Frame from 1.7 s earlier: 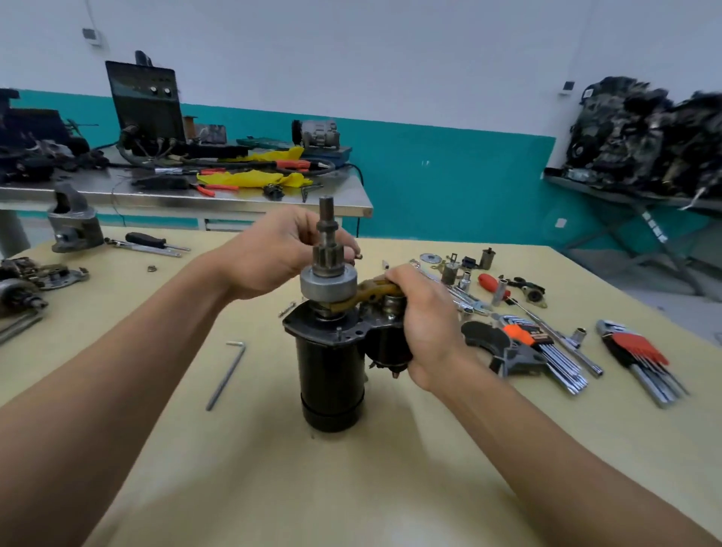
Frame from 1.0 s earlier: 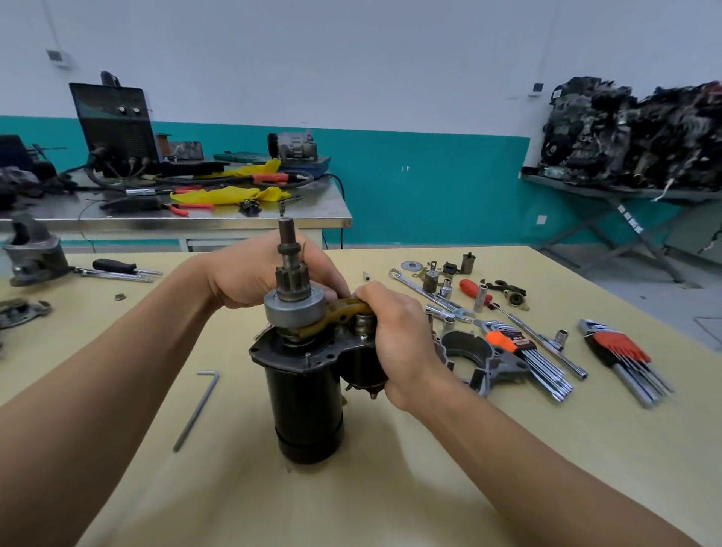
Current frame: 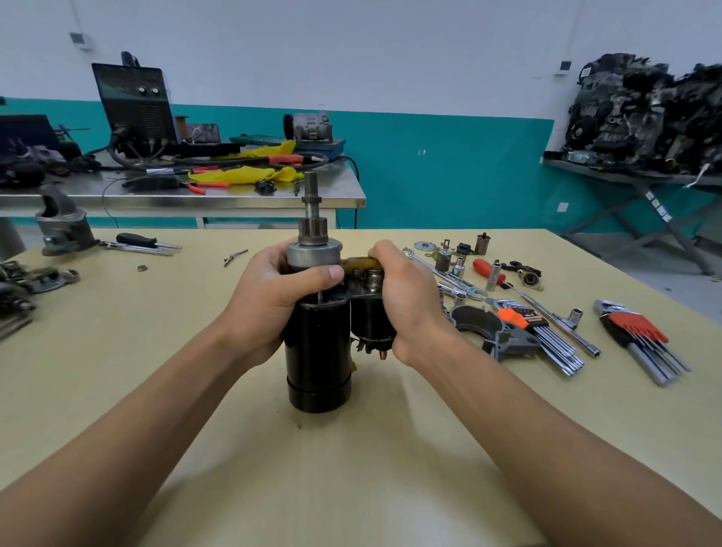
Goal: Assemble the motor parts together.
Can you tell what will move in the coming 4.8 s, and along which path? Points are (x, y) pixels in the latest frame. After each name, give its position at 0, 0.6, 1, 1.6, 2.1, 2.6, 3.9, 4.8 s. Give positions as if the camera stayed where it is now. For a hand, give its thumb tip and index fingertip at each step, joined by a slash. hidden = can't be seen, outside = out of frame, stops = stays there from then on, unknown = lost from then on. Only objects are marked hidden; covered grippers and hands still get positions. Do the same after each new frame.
black starter motor: (323, 327) (322, 332) (325, 334) (327, 336) (328, 324) (319, 325) (216, 291) (288, 329)
grey metal motor housing cover: (490, 332) (490, 332) (490, 332) (490, 332) (478, 340) (466, 338) (427, 317) (435, 250)
left hand: (338, 276)/(341, 251) (291, 246)/(330, 252) (316, 285)/(331, 269) (350, 312)/(332, 276) (351, 318)/(339, 274) (342, 322)/(335, 272) (212, 253)/(209, 249) (305, 317)/(308, 273)
right hand: (364, 255)/(362, 274) (368, 232)/(334, 271) (366, 246)/(348, 276) (367, 250)/(348, 280) (482, 343)/(452, 305) (475, 346)/(430, 330) (410, 326)/(423, 296) (450, 225)/(441, 236)

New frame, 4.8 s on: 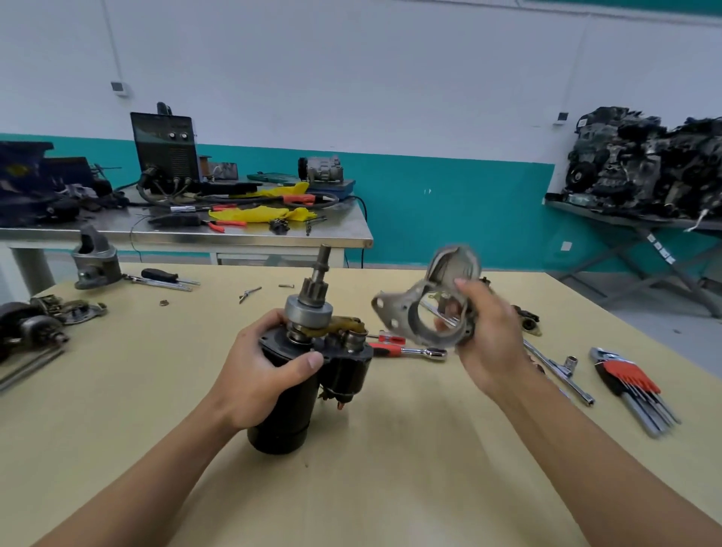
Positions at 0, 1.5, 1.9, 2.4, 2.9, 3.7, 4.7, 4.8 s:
black starter motor: (300, 372) (283, 371) (286, 372) (295, 375) (326, 365) (323, 369) stops
grey metal motor housing cover: (434, 302) (302, 293) (293, 303) (299, 307) (333, 289) (322, 309) (316, 310) (313, 309)
left hand: (317, 362)/(320, 319) (286, 339)/(300, 334) (287, 332)/(306, 297) (302, 338)/(310, 301) (338, 330)/(340, 325) (332, 329)/(339, 304) (337, 342)/(330, 305) (334, 337)/(330, 302)
right hand: (448, 280)/(441, 288) (353, 323)/(316, 270) (319, 304)/(313, 281) (336, 294)/(320, 314) (377, 266)/(344, 286) (363, 299)/(339, 308) (369, 278)/(345, 301) (368, 273)/(343, 293)

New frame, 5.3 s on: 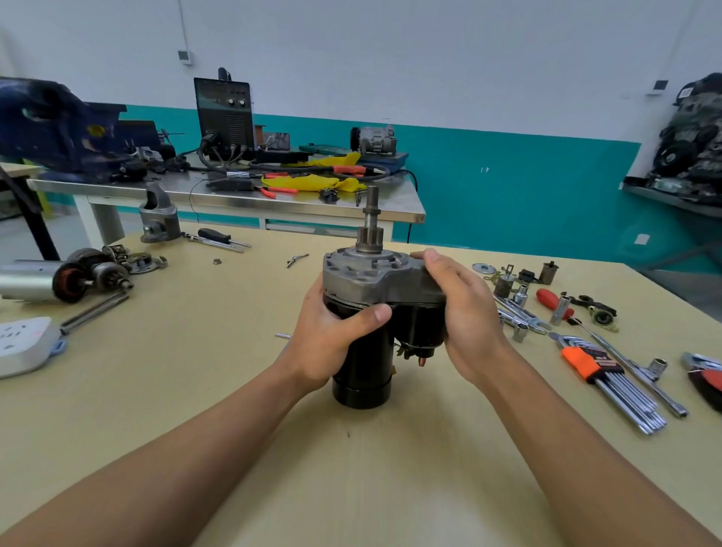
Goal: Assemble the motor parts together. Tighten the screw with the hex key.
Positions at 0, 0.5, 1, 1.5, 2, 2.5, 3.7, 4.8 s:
black starter motor: (370, 330) (372, 335) (361, 334) (264, 282) (296, 297) (346, 323) (323, 317) (328, 320)
grey metal motor housing cover: (375, 277) (378, 282) (362, 285) (263, 240) (304, 258) (356, 287) (325, 270) (334, 274)
silver socket-head screw: hidden hidden hidden (352, 308) (372, 297) (367, 266) (335, 253) (336, 257)
left hand: (389, 304)/(375, 259) (402, 325)/(355, 251) (390, 334)/(340, 255) (293, 278)/(233, 216) (324, 298)/(276, 224) (377, 324)/(335, 244) (341, 314)/(312, 244) (347, 315)/(319, 242)
right hand: (426, 250)/(400, 257) (421, 266)/(395, 277) (406, 262)/(383, 269) (354, 303)/(346, 294) (371, 293)/(369, 292) (364, 243)/(361, 249) (353, 284)/(329, 234) (328, 246)/(334, 252)

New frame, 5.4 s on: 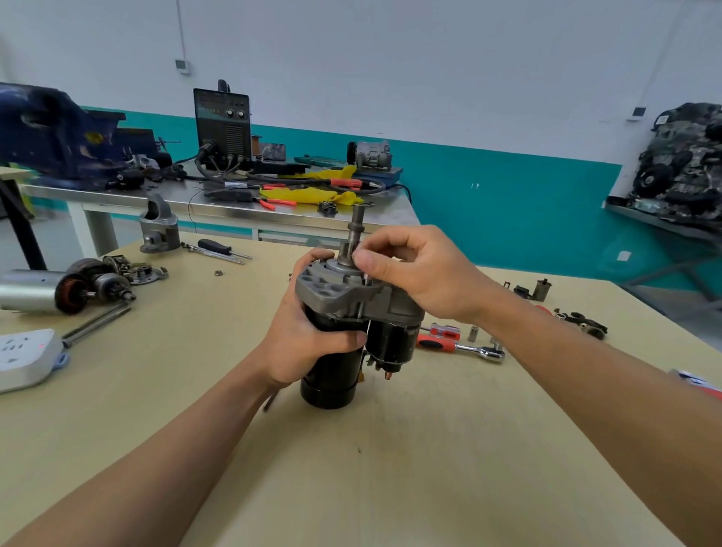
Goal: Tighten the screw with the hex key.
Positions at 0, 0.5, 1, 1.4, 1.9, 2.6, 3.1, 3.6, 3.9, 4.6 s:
black starter motor: (341, 336) (352, 341) (363, 344) (352, 359) (340, 369) (293, 389) (285, 391) (317, 394) (338, 388) (373, 358)
grey metal motor housing cover: (352, 293) (370, 303) (389, 304) (386, 310) (384, 324) (348, 352) (343, 355) (368, 347) (384, 339) (408, 338)
silver socket-head screw: (363, 276) (381, 288) (405, 288) hidden hidden hidden hidden hidden hidden hidden
left hand: (363, 335)/(337, 260) (373, 345)/(356, 261) (384, 348)/(375, 264) (378, 358)/(378, 286) (369, 367)/(381, 301) (316, 379)/(344, 337) (313, 378)/(337, 345) (346, 380)/(361, 336) (366, 378)/(375, 313) (409, 380)/(402, 282)
right hand: (350, 260)/(352, 263) (380, 283)/(375, 283) (403, 280)/(398, 287) (406, 278)/(395, 296) (409, 308)/(398, 309) (413, 263)/(408, 286) (349, 309)/(346, 312) (365, 318)/(373, 321) (369, 316)/(368, 318) (450, 237)/(456, 230)

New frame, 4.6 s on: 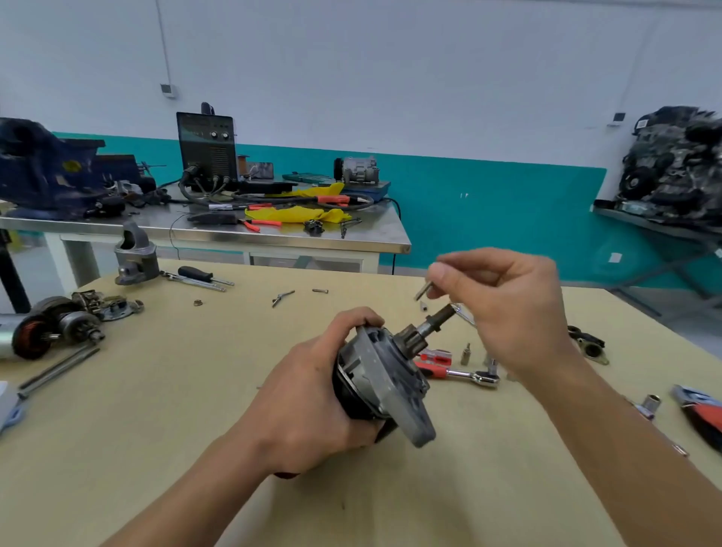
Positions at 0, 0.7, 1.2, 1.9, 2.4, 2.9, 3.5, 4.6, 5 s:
black starter motor: (352, 404) (343, 409) (344, 405) (315, 375) (258, 356) (309, 381) (319, 382) stops
grey metal motor housing cover: (389, 378) (381, 376) (379, 370) (328, 329) (262, 307) (316, 339) (322, 338) stops
silver socket-head screw: (424, 290) (359, 326) (365, 330) hidden hidden hidden hidden hidden hidden
silver socket-head screw: hidden hidden hidden hidden hidden (353, 286) (329, 284) (335, 296) (344, 298)
left hand: (392, 426)/(380, 316) (389, 416)/(378, 317) (383, 418)/(380, 320) (351, 378)/(305, 287) (287, 343)/(230, 280) (326, 383)/(290, 304) (348, 391)/(301, 303) (342, 384)/(298, 295) (341, 382)/(297, 296)
right hand: (429, 266)/(434, 259) (359, 310)/(363, 320) (360, 391)/(356, 316) (455, 273)/(448, 272) (330, 339)/(328, 338) (349, 288)/(341, 284) (324, 273)/(311, 257) (331, 288)/(320, 280) (352, 282)/(323, 291)

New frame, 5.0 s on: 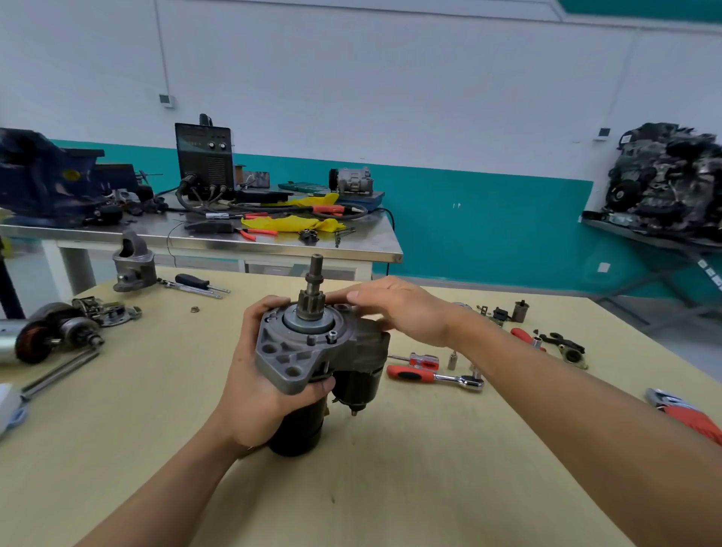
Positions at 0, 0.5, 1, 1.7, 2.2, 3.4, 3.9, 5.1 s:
black starter motor: (308, 386) (296, 382) (224, 330) (297, 371) (366, 368) stops
grey metal motor housing cover: (316, 342) (295, 334) (204, 289) (296, 328) (380, 330) stops
silver L-shaped hex key: (243, 447) (243, 447) (243, 447) (403, 451) (430, 241) (438, 270) (441, 272) (434, 291)
silver socket-head screw: (332, 336) (303, 325) (305, 322) (307, 318) (398, 326) stops
left hand: (333, 384)/(292, 303) (313, 375)/(281, 299) (237, 312)/(170, 269) (321, 368)/(272, 300) (391, 367)/(356, 293) (395, 365)/(360, 292) stops
right hand: (344, 290)/(317, 298) (306, 300)/(299, 295) (324, 360)/(314, 348) (398, 444)/(392, 454) (415, 247)/(397, 267) (411, 277)/(404, 295) (406, 276)/(398, 274) (416, 268)/(406, 278)

